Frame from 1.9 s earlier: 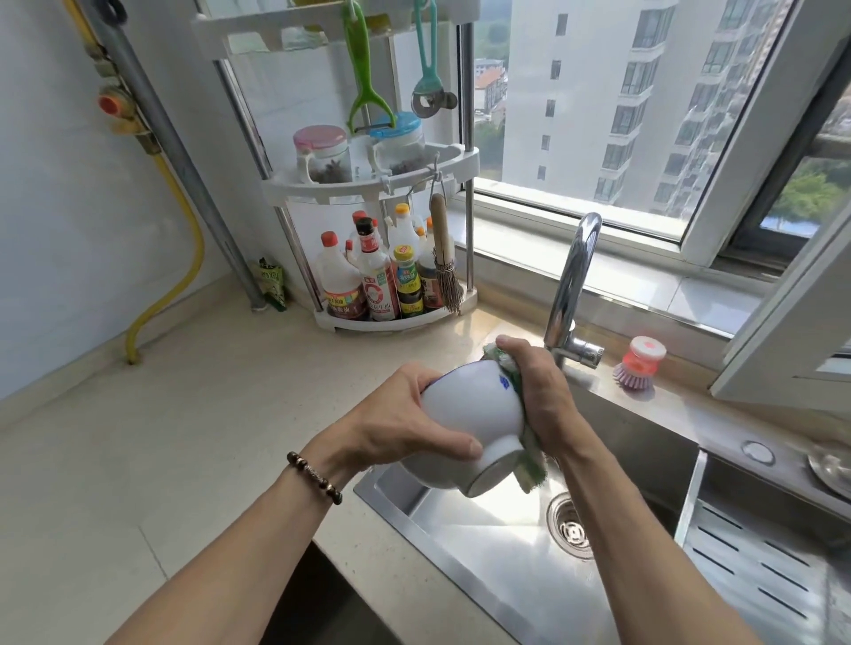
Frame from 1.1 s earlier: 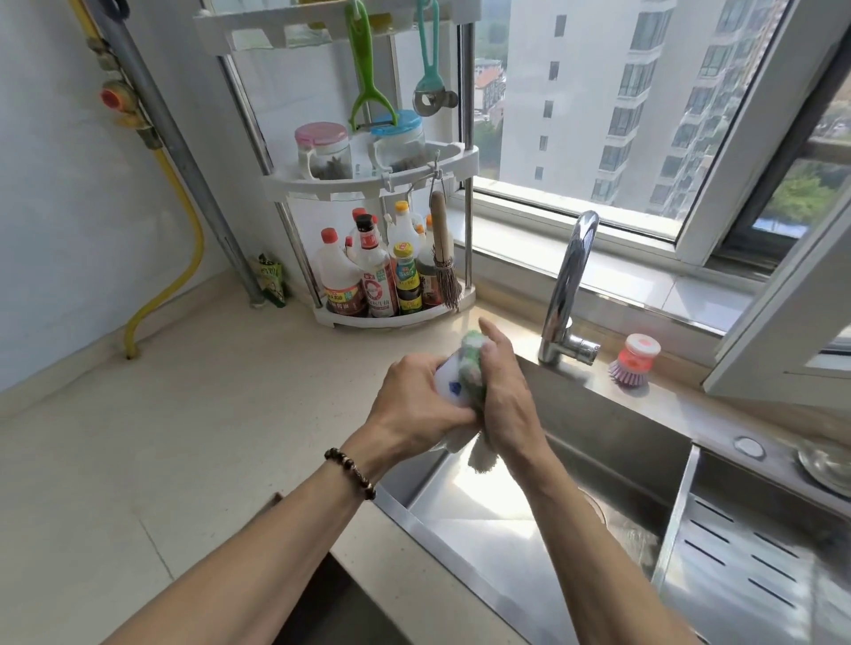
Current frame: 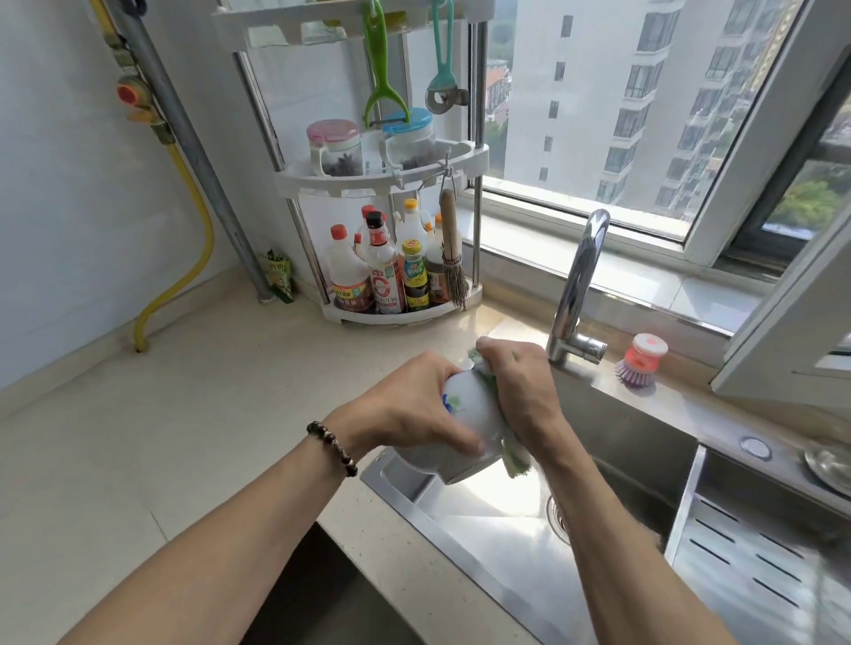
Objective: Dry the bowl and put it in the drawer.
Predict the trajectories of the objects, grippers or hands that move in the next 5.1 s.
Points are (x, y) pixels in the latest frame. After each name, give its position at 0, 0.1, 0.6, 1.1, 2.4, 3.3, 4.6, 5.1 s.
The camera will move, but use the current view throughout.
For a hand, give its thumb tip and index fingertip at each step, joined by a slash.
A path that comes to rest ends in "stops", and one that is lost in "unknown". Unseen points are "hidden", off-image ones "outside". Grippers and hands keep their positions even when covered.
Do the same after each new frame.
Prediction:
white bowl with blue flower: (455, 426) (447, 419) (462, 395) (446, 406) (476, 390) (419, 341) outside outside
green and white striped dishcloth: (505, 419) (464, 379) (492, 417) (471, 391) (502, 423) (458, 383) outside outside
left hand: (479, 450)/(471, 420) (476, 436)/(468, 410) (480, 427)/(469, 399) (477, 436)/(458, 418) (496, 428)/(481, 402) (445, 319)/(413, 324) outside outside
right hand: (479, 336)/(490, 373) (464, 346)/(455, 370) (499, 328)/(475, 347) (457, 355)/(443, 352) (499, 319)/(493, 335) (484, 334)/(471, 322) outside outside

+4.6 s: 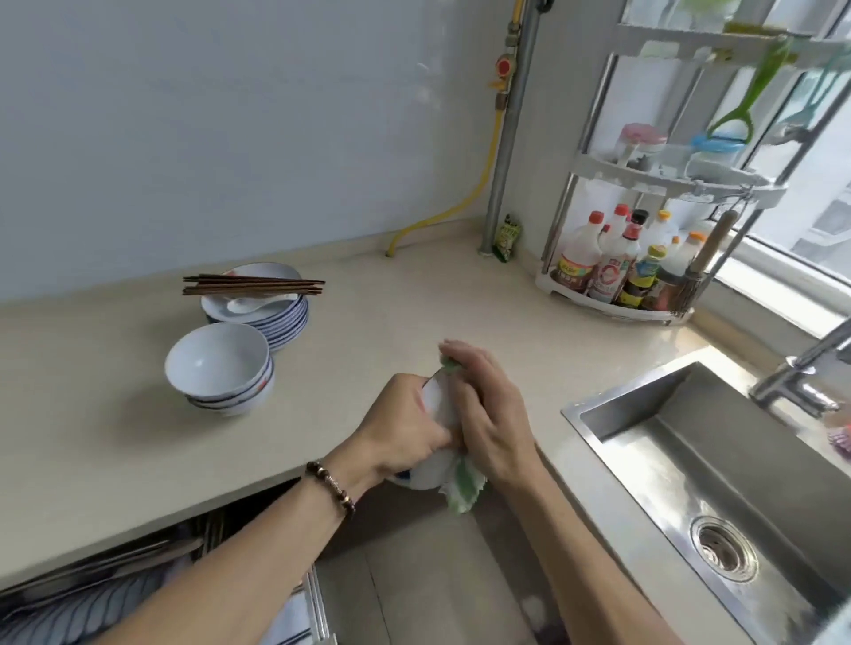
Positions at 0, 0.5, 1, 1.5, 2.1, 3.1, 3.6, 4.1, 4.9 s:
white bowl with blue flower: (433, 428) (189, 540) outside outside outside hidden hidden hidden hidden
green and white striped dishcloth: (461, 476) (272, 549) (145, 640) (142, 635) (127, 636) (270, 408) (274, 394) (334, 362) (727, 430)
white bowl with cartoon print: (218, 359) (218, 359) (218, 359) (218, 359) (218, 359) (214, 367) (216, 360) (299, 313) (654, 350)
left hand: (464, 443)/(451, 429) (224, 546)/(201, 523) outside outside outside (185, 385)/(145, 374) (186, 385)/(174, 366) (269, 300)/(272, 307) (677, 332)/(627, 312)
right hand: (461, 380)/(439, 352) (252, 502)/(233, 527) (123, 612)/(129, 608) (128, 605)/(128, 603) (132, 601)/(125, 603) (235, 356)/(264, 377) (259, 356)/(263, 357) (331, 327)/(334, 336) (737, 424)/(730, 419)

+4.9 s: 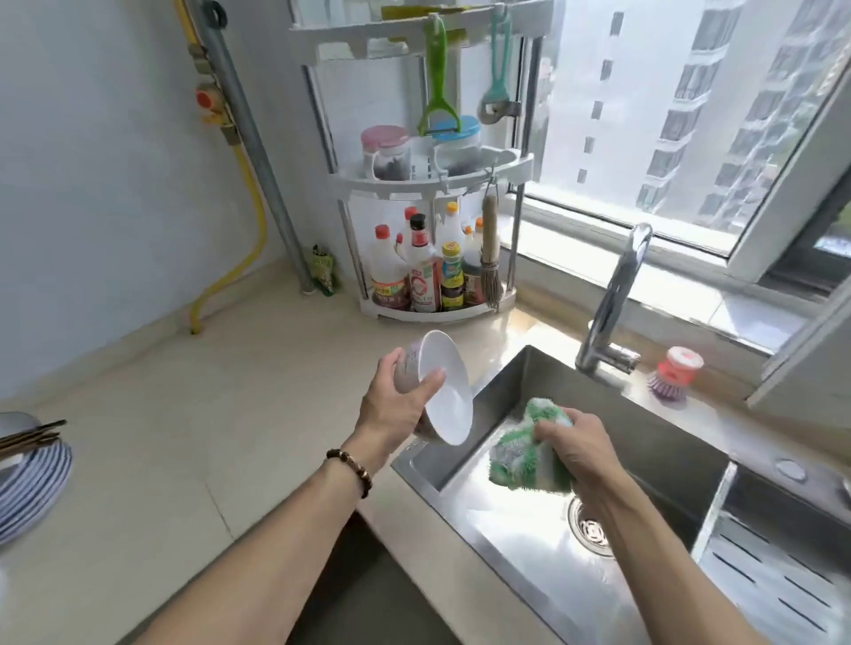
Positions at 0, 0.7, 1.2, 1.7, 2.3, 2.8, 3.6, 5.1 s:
green and white striped dishcloth: (529, 450) (587, 436) (528, 399) (523, 412) (540, 418) (526, 412) (505, 413) (510, 398)
white bowl with cartoon print: (437, 387) (520, 388) (523, 394) (514, 390) (532, 398) (521, 383) (504, 390) (503, 387)
left hand: (442, 368)/(404, 349) (552, 372)/(509, 329) (525, 341)/(515, 356) (497, 339)/(501, 364) (514, 350)/(517, 372) (512, 382)/(503, 367) (488, 365)/(488, 354) (482, 369)/(486, 343)
right hand: (534, 442)/(534, 433) (599, 421)/(596, 413) (510, 483)/(493, 392) (470, 486)/(458, 403) (500, 489)/(486, 413) (510, 457)/(499, 431) (463, 504)/(458, 408) (475, 481)/(469, 391)

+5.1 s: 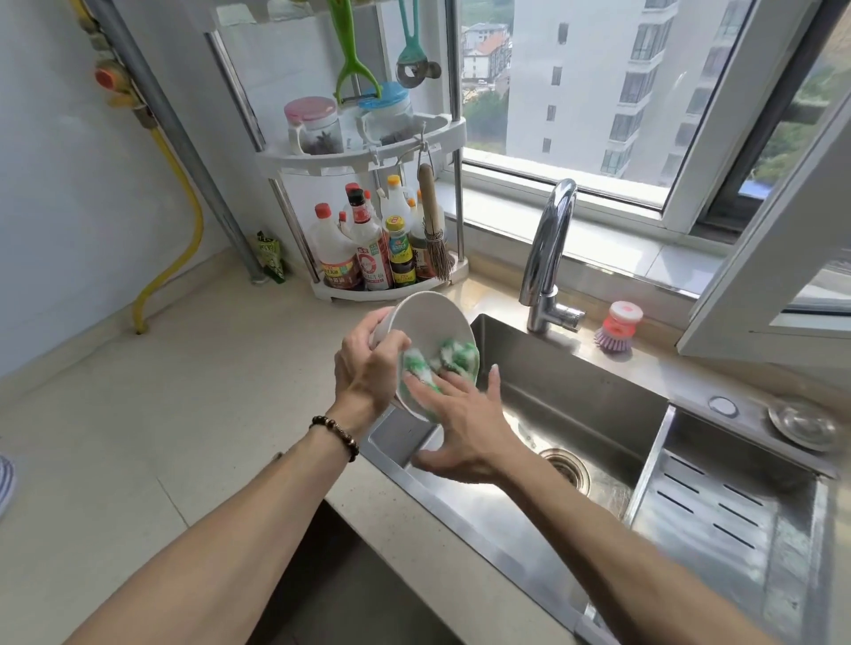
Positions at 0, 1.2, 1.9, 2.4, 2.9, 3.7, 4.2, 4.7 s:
green and white striped dishcloth: (440, 364) (441, 349) (442, 338) (440, 361) (427, 383) (445, 367) (441, 356) (422, 368)
white bowl with cartoon print: (431, 354) (434, 329) (433, 323) (433, 350) (436, 351) (437, 354) (427, 329) (420, 340)
left hand: (402, 338)/(410, 313) (402, 308)/(407, 305) (404, 305)/(409, 301) (411, 316)/(412, 327) (411, 322)/(416, 318) (420, 320)/(426, 322) (414, 325)/(408, 318) (390, 322)/(386, 306)
right hand: (411, 449)/(399, 362) (421, 418)/(402, 350) (409, 422)/(395, 345) (427, 418)/(404, 382) (429, 429)/(401, 372) (456, 433)/(421, 375) (445, 388)/(426, 379) (384, 416)/(372, 384)

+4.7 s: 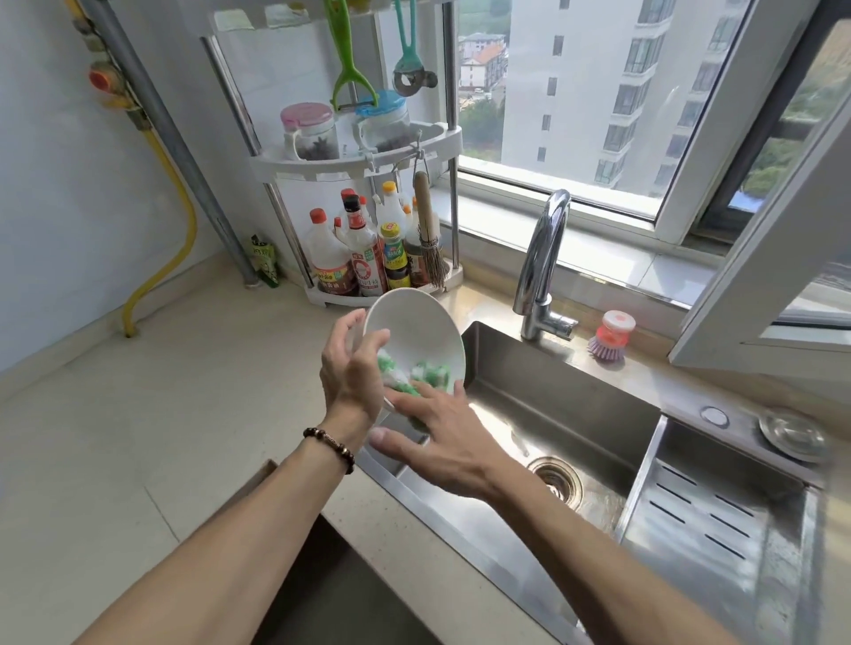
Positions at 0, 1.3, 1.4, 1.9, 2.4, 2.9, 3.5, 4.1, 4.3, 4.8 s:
green and white striped dishcloth: (415, 376) (434, 399) (442, 400) (467, 406) (475, 391) (462, 389) (422, 368) (425, 369) (467, 406) (494, 435)
white bowl with cartoon print: (414, 348) (433, 379) (440, 380) (444, 381) (436, 425) (431, 412) (412, 425) (406, 420) (437, 404) (453, 404)
left hand: (383, 330)/(380, 313) (405, 322)/(422, 340) (408, 331)/(422, 349) (419, 438)/(434, 428) (456, 442)/(444, 442) (465, 418)/(456, 421) (447, 406)/(450, 398) (437, 424)/(436, 417) (450, 431)/(442, 423) (464, 438)/(454, 419)
right hand: (376, 425)/(365, 392) (418, 463)/(400, 407) (445, 438)/(426, 432) (487, 434)/(474, 440) (435, 430)/(478, 344) (450, 370)/(440, 344) (428, 369)/(407, 338) (423, 365)/(407, 344) (472, 334)/(448, 352) (481, 331)/(449, 364)

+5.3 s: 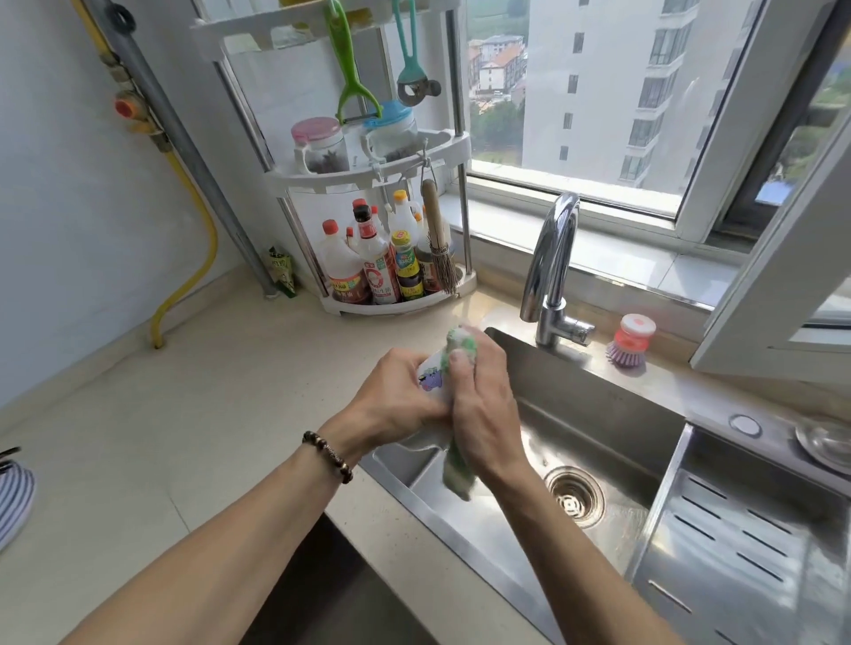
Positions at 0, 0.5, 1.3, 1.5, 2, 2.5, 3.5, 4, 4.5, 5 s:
green and white striped dishcloth: (459, 399) (491, 402) (485, 408) (445, 370) (471, 399) (456, 391) (456, 377) (445, 371) (473, 397) (430, 381)
white bowl with cartoon print: (431, 396) (464, 393) (441, 434) (426, 423) (440, 397) (434, 398) (428, 382) (424, 381) (424, 413) (416, 381)
left hand: (471, 412)/(449, 407) (473, 434)/(465, 414) (464, 459)/(456, 426) (455, 432)/(450, 412) (462, 423)/(451, 403) (462, 424)/(451, 400) (453, 400)/(440, 393) (445, 408)/(435, 398) (451, 430)/(441, 405) (448, 393)/(431, 385)
right hand: (457, 346)/(446, 336) (500, 334)/(470, 346) (451, 339)/(471, 381) (435, 351)/(421, 367) (470, 328)/(442, 338) (443, 349)/(431, 331) (457, 316)/(428, 319) (435, 321)/(415, 316) (445, 320)/(445, 358) (428, 339)/(407, 320)

